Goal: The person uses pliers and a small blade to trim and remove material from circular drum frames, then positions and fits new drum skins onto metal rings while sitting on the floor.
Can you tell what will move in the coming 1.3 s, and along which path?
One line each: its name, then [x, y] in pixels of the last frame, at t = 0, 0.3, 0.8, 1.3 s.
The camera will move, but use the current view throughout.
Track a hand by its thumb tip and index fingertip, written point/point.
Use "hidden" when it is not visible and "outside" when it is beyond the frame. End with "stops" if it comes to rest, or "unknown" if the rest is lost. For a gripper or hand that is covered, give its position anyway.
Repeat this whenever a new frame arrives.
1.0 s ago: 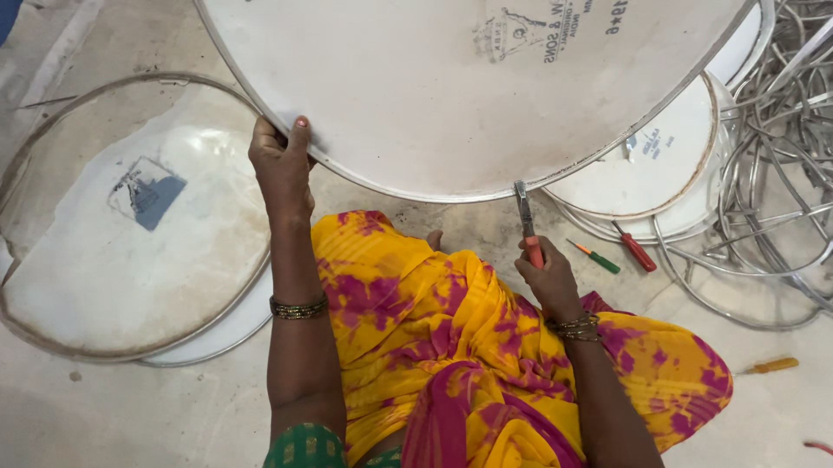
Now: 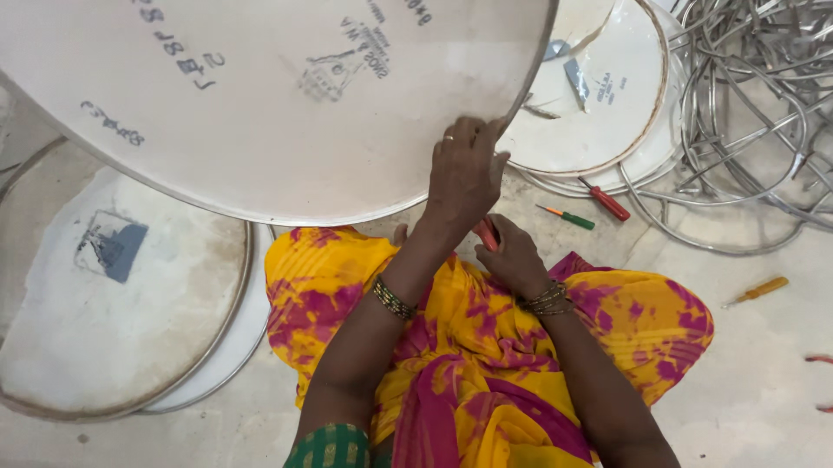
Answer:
large white drum skin with metal rim: [267, 58] [267, 54] [258, 42] [277, 26]
red-handled pliers: [484, 230] [484, 230] [479, 221] [475, 212]
left hand: [505, 157]/[501, 117] [505, 140]/[517, 75] [493, 101]/[512, 55] [461, 6]/outside

